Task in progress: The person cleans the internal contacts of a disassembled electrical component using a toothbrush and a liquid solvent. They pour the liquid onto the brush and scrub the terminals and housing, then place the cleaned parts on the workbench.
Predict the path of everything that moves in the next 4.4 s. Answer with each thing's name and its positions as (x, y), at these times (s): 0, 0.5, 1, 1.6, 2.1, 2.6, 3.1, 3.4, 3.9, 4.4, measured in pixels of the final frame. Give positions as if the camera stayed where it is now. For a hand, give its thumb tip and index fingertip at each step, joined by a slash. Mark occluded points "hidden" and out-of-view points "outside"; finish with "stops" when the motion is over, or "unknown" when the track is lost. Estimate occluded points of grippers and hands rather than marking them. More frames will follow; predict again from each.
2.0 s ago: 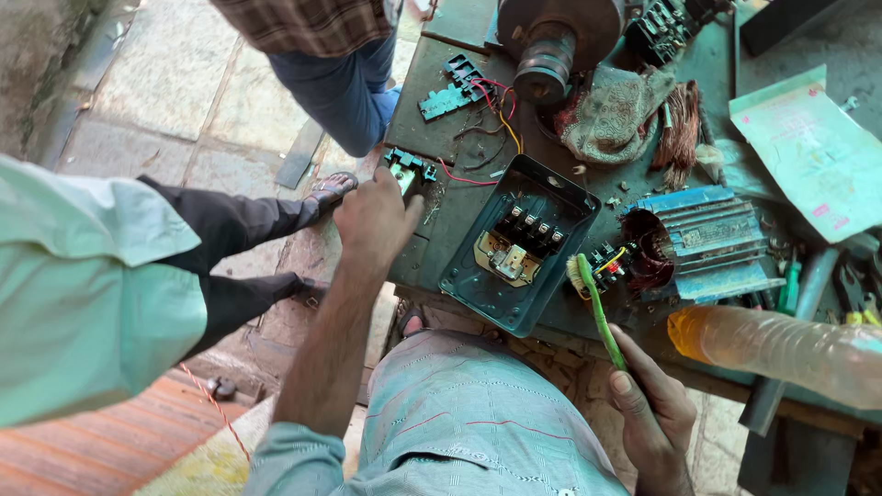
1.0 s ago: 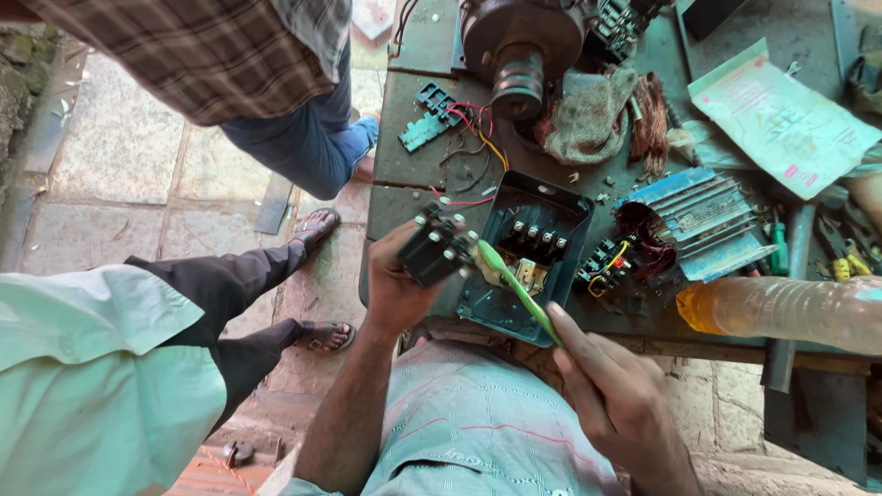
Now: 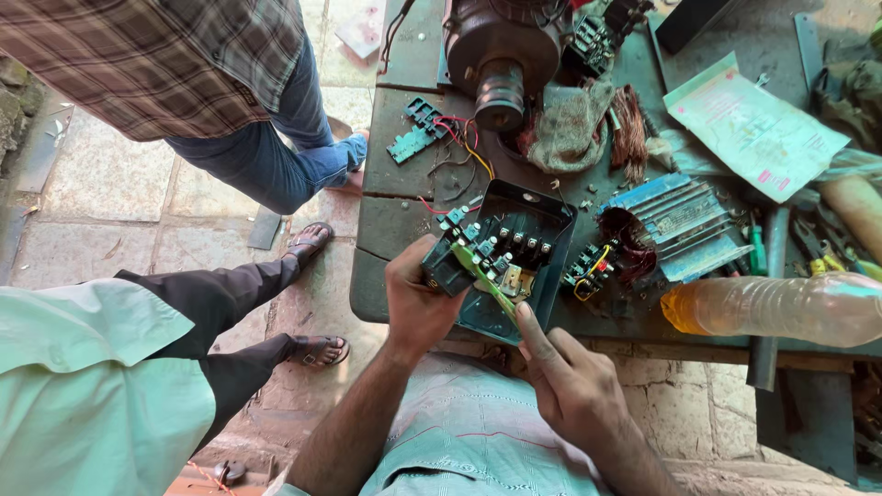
green toothbrush: (485, 280) (485, 293) (483, 279) (510, 277) (506, 272) (505, 287) (507, 266) (492, 261) (487, 297) (497, 314)
black contact block with metal terminals: (462, 254) (429, 237) (473, 245) (464, 272) (473, 274) (480, 293) (471, 267) (452, 261) (439, 252) (446, 275)
left hand: (473, 266)/(467, 261) (454, 254)/(441, 217) (467, 270)/(463, 257) (463, 281)/(463, 253) (468, 274)/(475, 251) (485, 296)/(486, 277) (483, 278)/(484, 263) (459, 270)/(457, 256) (387, 349)/(452, 230) (384, 293)/(441, 265)
right hand: (527, 351)/(527, 303) (527, 352)/(520, 305) (524, 358)/(528, 303) (552, 344)/(544, 300) (546, 341)/(530, 291) (542, 352)/(531, 300) (550, 341)/(534, 294) (538, 336)/(521, 287) (545, 342)/(521, 298) (552, 352)/(521, 308)

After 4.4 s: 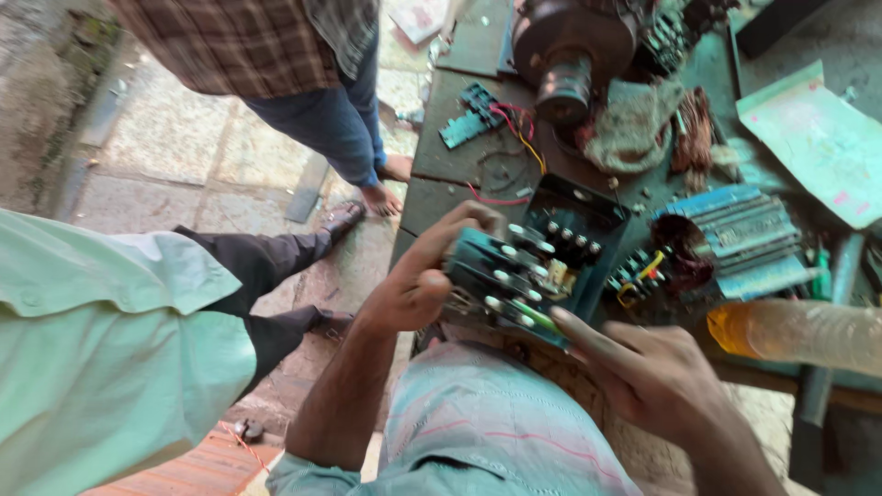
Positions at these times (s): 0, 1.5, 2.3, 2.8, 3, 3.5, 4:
green toothbrush: (532, 314) (598, 337) (596, 322) (636, 324) (661, 328) (689, 343) (690, 346)
black contact block with metal terminals: (496, 273) (495, 164) stops
left hand: (435, 286)/(484, 261) (457, 178)/(471, 162) (456, 219)/(468, 187) (527, 180)/(539, 145) (592, 169)/(597, 138) (625, 178)/(633, 144) (604, 115)/(590, 79)
right hand: (584, 358)/(558, 311) (626, 391)/(631, 352) (628, 372)/(628, 334) (649, 365)/(635, 350) (676, 367)/(661, 349) (718, 380)/(697, 367) (719, 382)/(695, 367)

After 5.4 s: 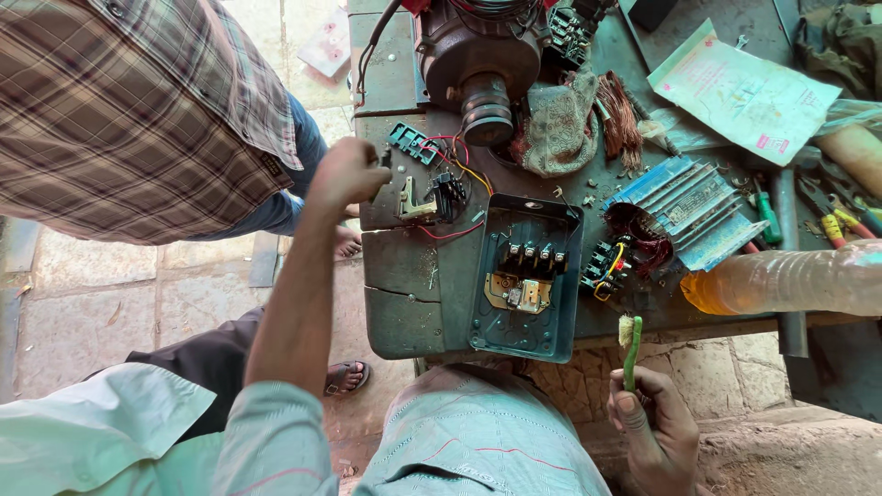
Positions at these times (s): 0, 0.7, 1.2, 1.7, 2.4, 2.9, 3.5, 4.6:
green toothbrush: (631, 351) (432, 317) (415, 337) (451, 278) (564, 291) (613, 308) (622, 320) (410, 278)
flat dark plastic plate: (383, 163) (403, 284) (402, 295) (414, 303) (434, 291) (445, 284) stops
slotted dark plastic cover: (413, 143) (413, 143) (413, 143) (413, 143) (413, 143) (413, 143) (365, 161) (391, 296)
left hand: (382, 178)/(373, 172) (348, 258)/(414, 232) (327, 270)/(417, 242) (332, 269)/(411, 251) (455, 267)/(437, 240) (384, 192)/(383, 183) (384, 177)/(369, 160) (315, 270)/(408, 232)
right hand: (624, 395)/(620, 374) (501, 352)/(457, 309) (492, 359)/(438, 328) (520, 338)/(484, 304) (582, 341)/(584, 307) (615, 365)/(628, 329) (622, 372)/(637, 336) (477, 363)/(442, 310)

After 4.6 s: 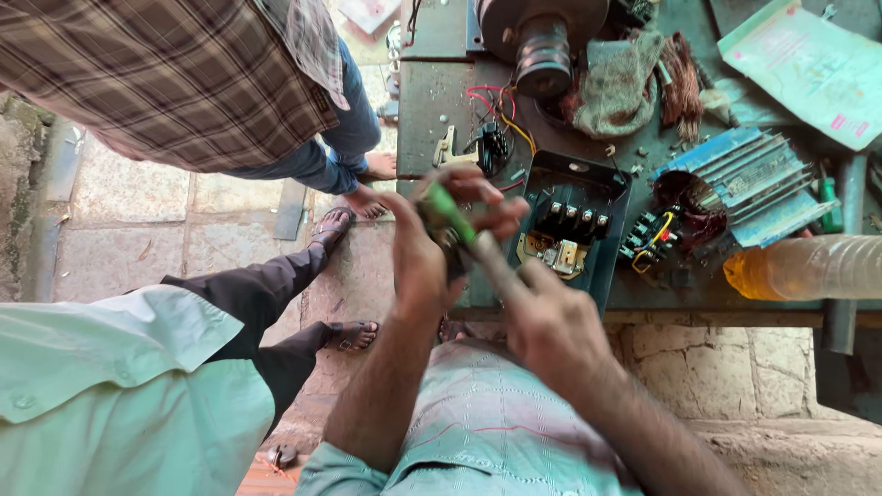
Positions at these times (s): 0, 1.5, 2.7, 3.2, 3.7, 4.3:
green toothbrush: (459, 225) (594, 283) (685, 261) outside outside outside
slotted dark plastic cover: (444, 234) (404, 204) (434, 186) (434, 186) hidden hidden
dirty grey rag: (616, 87) (616, 87) (616, 87) (616, 87) (626, 98) (681, 103)
left hand: (371, 199)/(465, 175) (403, 179)/(396, 164) (404, 266)/(410, 251) (676, 137)/(664, 113) (637, 100)/(647, 82) (709, 105)/(694, 101)
right hand: (515, 319)/(490, 259) (598, 340)/(609, 300) (672, 322)/(678, 289) outside outside outside

